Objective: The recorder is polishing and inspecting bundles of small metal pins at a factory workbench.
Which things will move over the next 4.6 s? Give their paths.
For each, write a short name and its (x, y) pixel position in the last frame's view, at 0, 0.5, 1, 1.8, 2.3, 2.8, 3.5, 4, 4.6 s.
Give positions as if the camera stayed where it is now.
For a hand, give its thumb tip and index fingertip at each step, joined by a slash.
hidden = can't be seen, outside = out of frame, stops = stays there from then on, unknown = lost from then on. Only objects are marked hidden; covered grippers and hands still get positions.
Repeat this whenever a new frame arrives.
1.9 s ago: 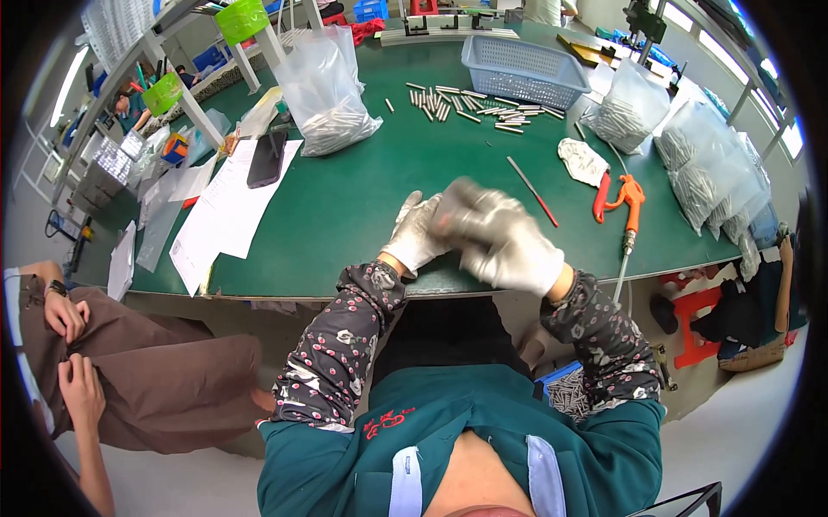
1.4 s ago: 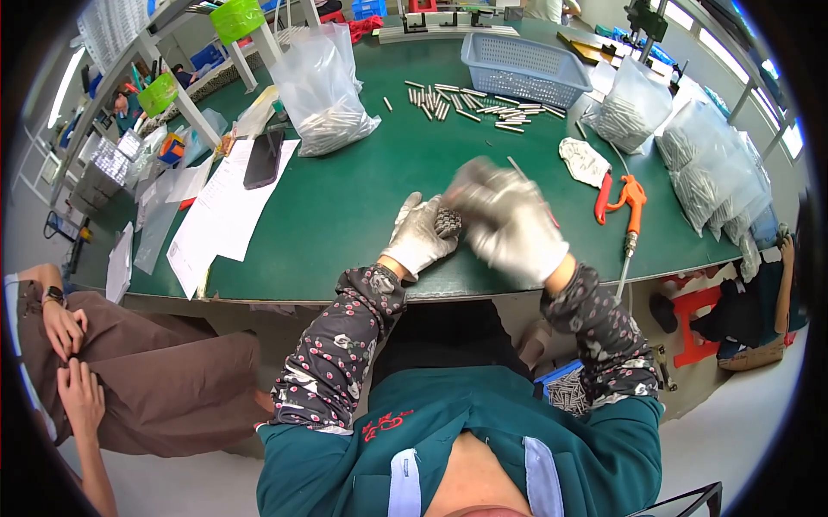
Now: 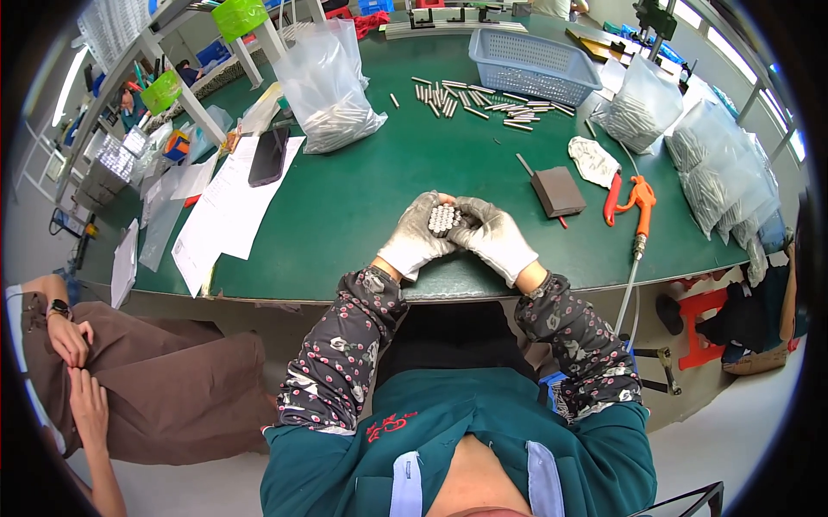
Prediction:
right hand: (446, 230)/(451, 204) (457, 228)/(461, 206) (464, 214)/(462, 209) (451, 215)/(453, 205) (477, 203)/(478, 197) (457, 217)/(457, 206) (486, 229)/(472, 214) (483, 234)/(460, 217) (482, 232)/(464, 211)

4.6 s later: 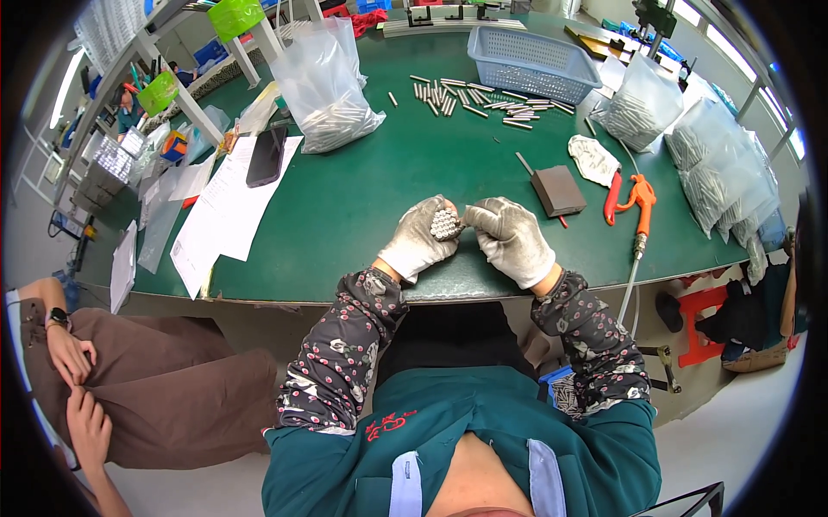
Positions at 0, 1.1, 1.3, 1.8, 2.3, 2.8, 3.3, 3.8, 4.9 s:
bundle of metal pins: (445, 225) (445, 225) (445, 225) (443, 225) (437, 226) (428, 229) (414, 239) (415, 240) (443, 223)
brown sanding block: (558, 191) (558, 191) (558, 191) (558, 191) (551, 183) (576, 169) stops
red-handled craft knife: (612, 196) (612, 196) (612, 196) (612, 196) (612, 196) (612, 196) (612, 196) (612, 196) (519, 210)
left hand: (457, 243)/(451, 220) (456, 239)/(449, 216) (455, 240)/(448, 213) (455, 239)/(448, 219) (452, 243)/(446, 222) (444, 246)/(437, 223) (428, 253)/(422, 224) (431, 257)/(428, 228) (454, 241)/(448, 220)
right hand: (481, 232)/(463, 211) (475, 231)/(462, 213) (476, 228)/(464, 210) (503, 216)/(493, 208) (548, 195)/(558, 180) (582, 173)/(585, 163) (660, 172)/(657, 168) (626, 186)/(627, 182) (517, 217)/(505, 201)

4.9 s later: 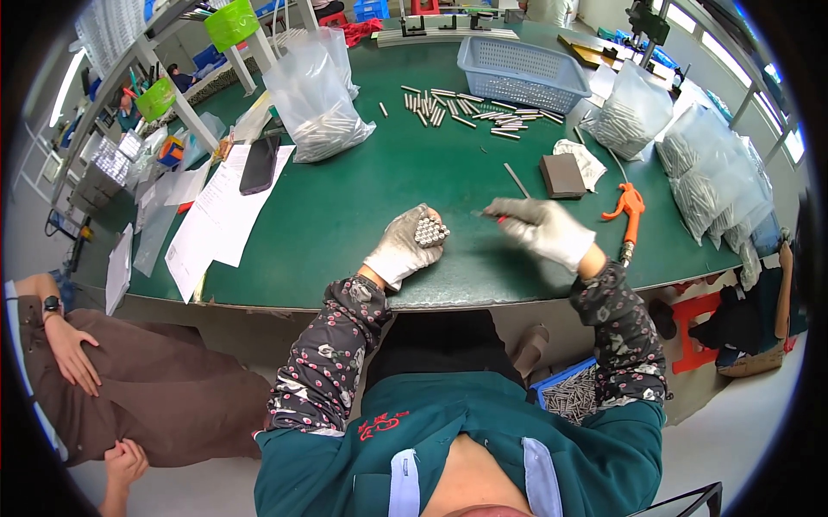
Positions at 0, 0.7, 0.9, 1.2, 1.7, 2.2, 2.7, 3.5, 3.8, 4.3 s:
red-handled craft knife: (505, 220) (474, 228) stops
right hand: (504, 227)/(492, 211) (471, 234)/(464, 218) (471, 235)/(464, 219) (470, 235)/(463, 219) (467, 234)/(463, 218) (471, 234)/(467, 221) (467, 232)/(463, 221) (470, 233)/(467, 222) stops

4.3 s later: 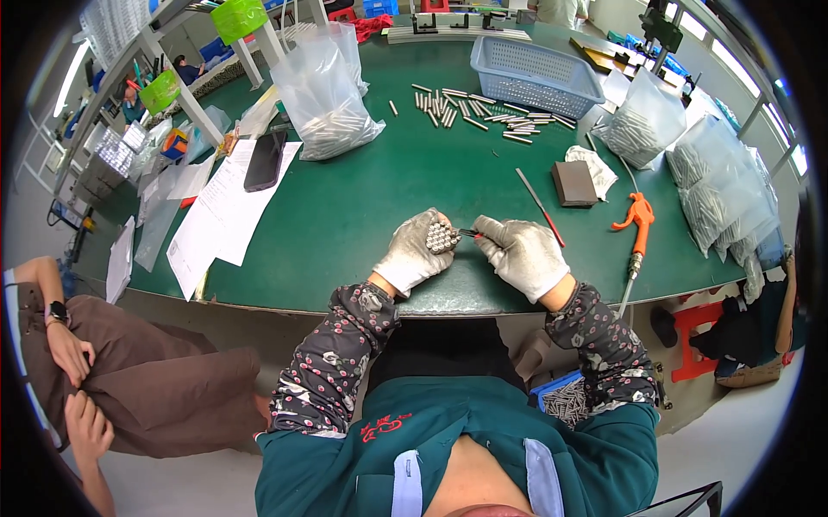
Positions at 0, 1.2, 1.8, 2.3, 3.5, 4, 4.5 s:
red-handled craft knife: (484, 238) (482, 239) (481, 236) (500, 225) (485, 233) (479, 240) (481, 240)
right hand: (481, 243)/(481, 227) (480, 243)/(482, 231) (479, 239)/(483, 227) (497, 228)/(500, 218) (483, 237)/(480, 224) (478, 243)/(475, 231) (482, 243)/(479, 231)

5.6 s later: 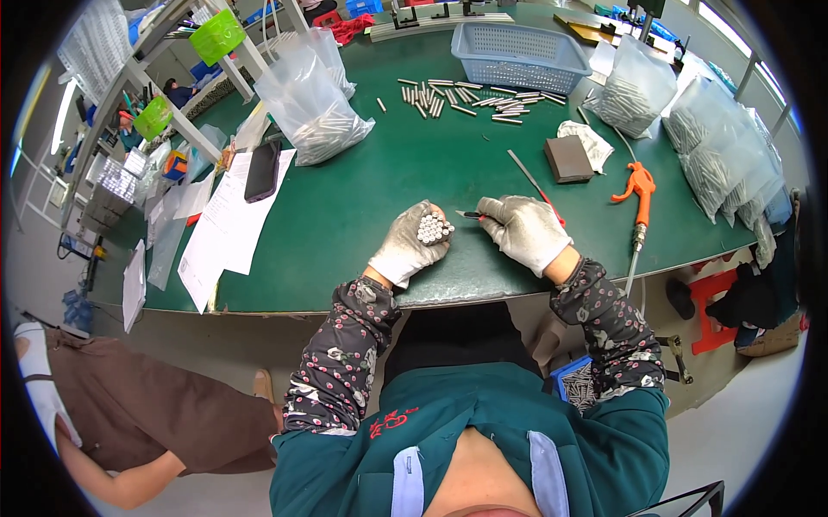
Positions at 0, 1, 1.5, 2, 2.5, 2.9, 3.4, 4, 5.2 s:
red-handled craft knife: (488, 217) (480, 237) (479, 237) (483, 240) stops
right hand: (485, 223)/(484, 213) (479, 239)/(476, 231) (476, 241)/(474, 233) (479, 241)/(485, 231) (477, 246)/(479, 236) (481, 243)/(484, 235) (479, 244)/(480, 234) stops

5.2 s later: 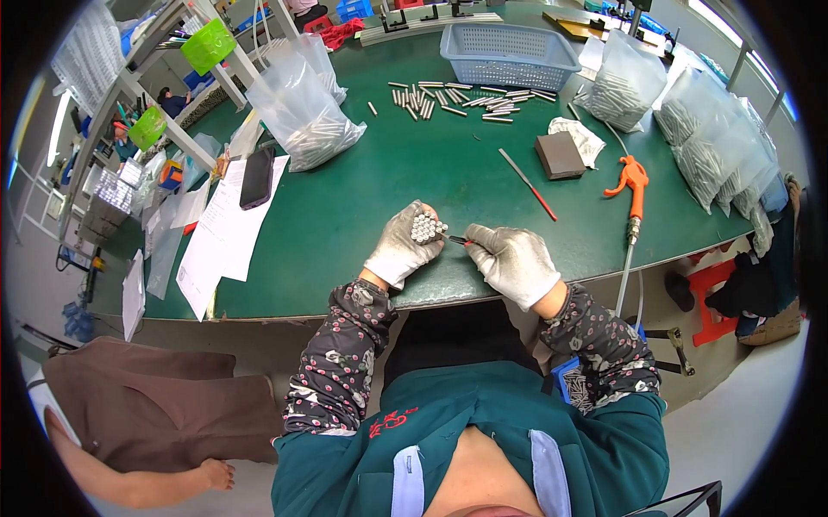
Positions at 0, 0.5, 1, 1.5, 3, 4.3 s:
bundle of metal pins: (427, 229) (429, 228) (429, 228) (432, 228) (440, 231) (447, 354)
red-handled craft knife: (474, 244) (471, 244) (474, 246) (478, 238) (527, 213) (527, 213)
orange air blow gun: (634, 178) (634, 178) (634, 178) (634, 178) (672, 194) (544, 368)
left hand: (443, 247)/(434, 222) (444, 243)/(435, 221) (445, 244)/(436, 221) (445, 243)/(436, 221) (449, 245)/(443, 222) (447, 363)/(448, 347)
right hand: (472, 247)/(472, 238) (470, 247)/(470, 236) (471, 247)/(473, 241) (477, 238)/(479, 232) (661, 216)/(653, 202) (552, 379)/(560, 371)

